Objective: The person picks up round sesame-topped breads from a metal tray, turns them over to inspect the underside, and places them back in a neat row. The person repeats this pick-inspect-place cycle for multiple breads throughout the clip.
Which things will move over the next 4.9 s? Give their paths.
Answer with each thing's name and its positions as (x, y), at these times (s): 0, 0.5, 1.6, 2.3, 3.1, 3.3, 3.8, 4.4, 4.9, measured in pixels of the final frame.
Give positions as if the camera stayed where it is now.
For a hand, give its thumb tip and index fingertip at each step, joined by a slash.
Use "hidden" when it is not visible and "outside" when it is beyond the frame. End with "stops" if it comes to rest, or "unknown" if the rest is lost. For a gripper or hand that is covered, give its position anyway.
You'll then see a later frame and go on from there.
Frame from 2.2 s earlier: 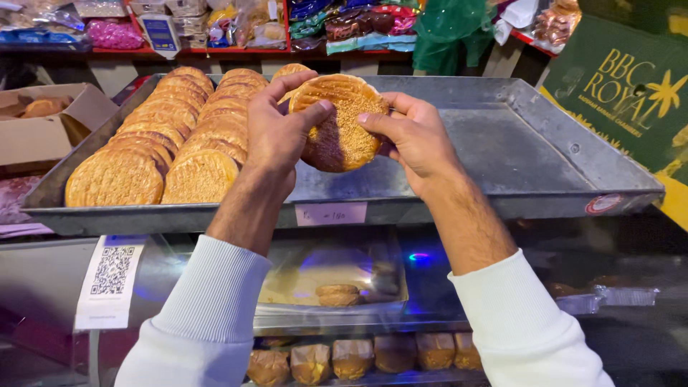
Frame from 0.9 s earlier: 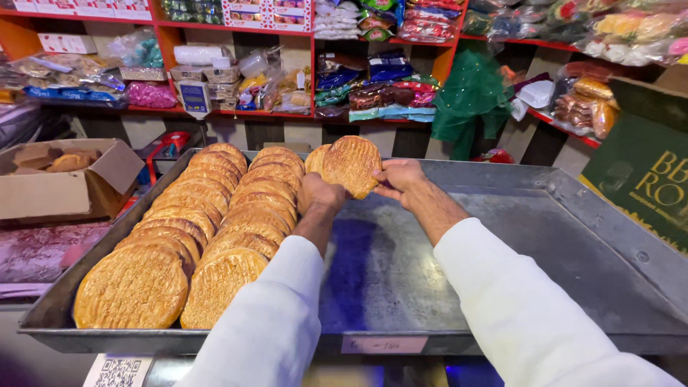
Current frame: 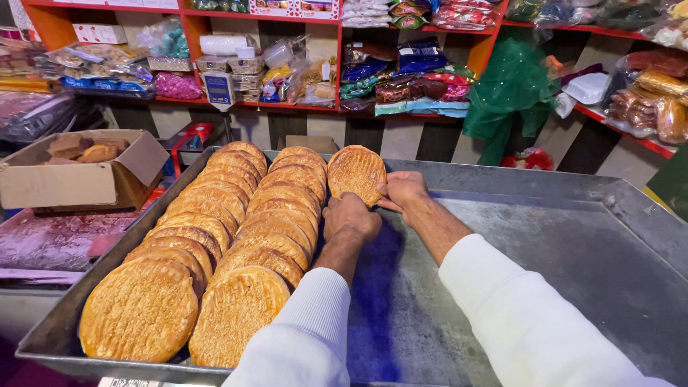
left hand: (374, 218)/(342, 199) (374, 220)/(343, 202) (388, 218)/(343, 205) (382, 217)/(341, 203) (391, 247)/(377, 211) (392, 249)/(377, 209) (396, 247)/(378, 206) (379, 194)/(388, 187) (400, 197)/(410, 183)
right hand: (377, 185)/(382, 177) (375, 195)/(379, 190) (377, 191)/(382, 195) (376, 193)/(390, 190) (387, 191)/(387, 186) (390, 191)/(387, 184) (389, 193)/(388, 185) (407, 187)/(403, 177) (432, 203)/(431, 191)

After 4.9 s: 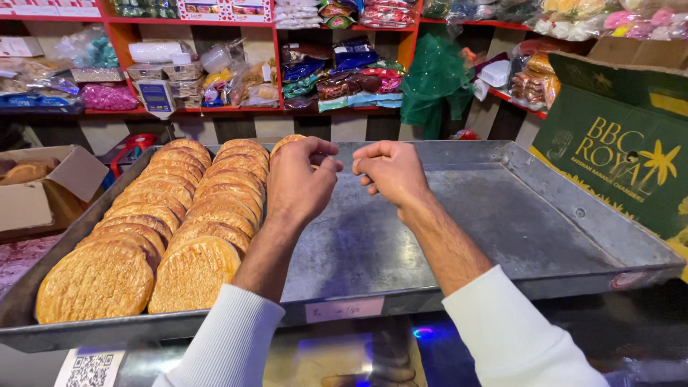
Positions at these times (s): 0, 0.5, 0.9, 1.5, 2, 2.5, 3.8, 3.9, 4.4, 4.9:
left hand: (328, 162)/(336, 151) (330, 191)/(338, 185) (303, 201)/(297, 223) (220, 250)/(215, 241) outside unknown
right hand: (357, 167)/(356, 158) (371, 188)/(362, 189) (359, 209)/(369, 216) (294, 235)/(296, 220) (61, 290)/(70, 333) outside unknown

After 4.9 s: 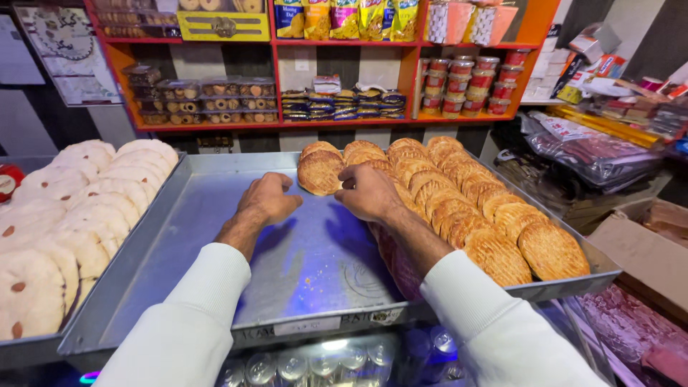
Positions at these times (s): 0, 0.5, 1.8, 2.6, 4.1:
round sesame bread with a pale patch: (320, 173) (322, 180) (331, 184) (330, 154) (304, 168)
left hand: (300, 200)/(289, 183) (301, 189)/(294, 180) (307, 196)/(307, 187) (300, 163)/(306, 150) (299, 167)/(281, 144)
right hand: (335, 194)/(339, 178) (336, 190)/(346, 180) (349, 172)/(353, 176) (351, 149)/(352, 150) (327, 160)/(329, 161)

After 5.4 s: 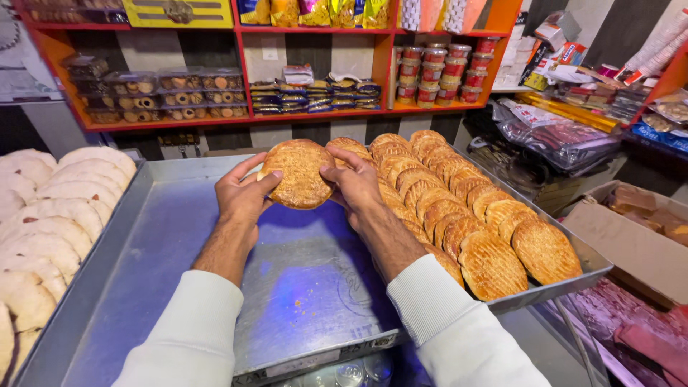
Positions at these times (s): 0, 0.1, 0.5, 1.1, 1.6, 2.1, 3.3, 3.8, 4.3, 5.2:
round sesame bread with a pale patch: (299, 174) (302, 176) (312, 167) (340, 216) (366, 238) (372, 271) outside outside hidden hidden
left hand: (283, 174)/(265, 153) (286, 176)/(269, 153) (293, 158)/(279, 134) (317, 211)/(295, 176) (361, 252)/(318, 201) (346, 279)/(319, 230) outside/(362, 340) outside unknown
right hand: (323, 170)/(329, 150) (327, 172)/(332, 152) (340, 168)/(347, 146) (377, 223)/(383, 187) (396, 250)/(395, 213) (414, 283)/(418, 247) outside outside unknown

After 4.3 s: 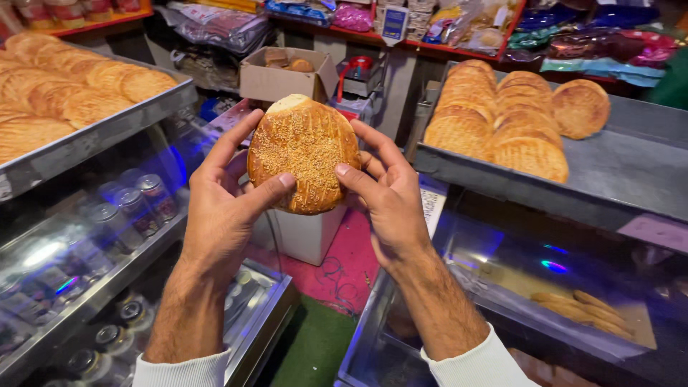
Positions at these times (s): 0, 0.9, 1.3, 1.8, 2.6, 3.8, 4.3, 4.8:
round sesame bread with a pale patch: (303, 155) (644, 186) outside outside (622, 113) (585, 121) stops
left hand: (294, 180)/(263, 115) (622, 176)/(608, 132) (679, 161)/(673, 118) (684, 139)/(674, 103) (604, 139)/(594, 97) (597, 160)/(588, 131) (594, 156)/(584, 131) (595, 165)/(580, 134)
right hand: (336, 171)/(351, 126) outside outside outside (645, 114)/(651, 93) (599, 128)/(603, 123) (601, 107)/(595, 119) (600, 98)/(589, 112)

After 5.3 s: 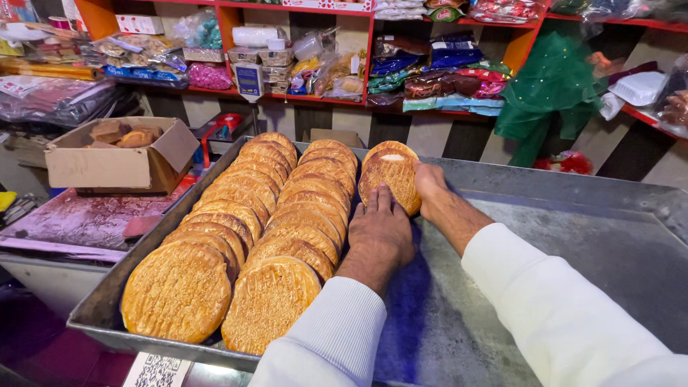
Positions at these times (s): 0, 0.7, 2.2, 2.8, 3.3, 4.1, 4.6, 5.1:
left hand: (406, 243)/(391, 200) (403, 245)/(389, 206) (403, 243)/(380, 200) (397, 234)/(375, 202) (410, 214)/(383, 205) (395, 247)/(380, 226) (334, 282)/(328, 253) outside
right hand: (401, 154)/(401, 168) (400, 163)/(404, 184) (398, 194)/(410, 174) (402, 180)/(418, 170) (434, 188)/(430, 182) (511, 254)/(486, 230) (446, 262)/(421, 245) (152, 373)/(127, 356)

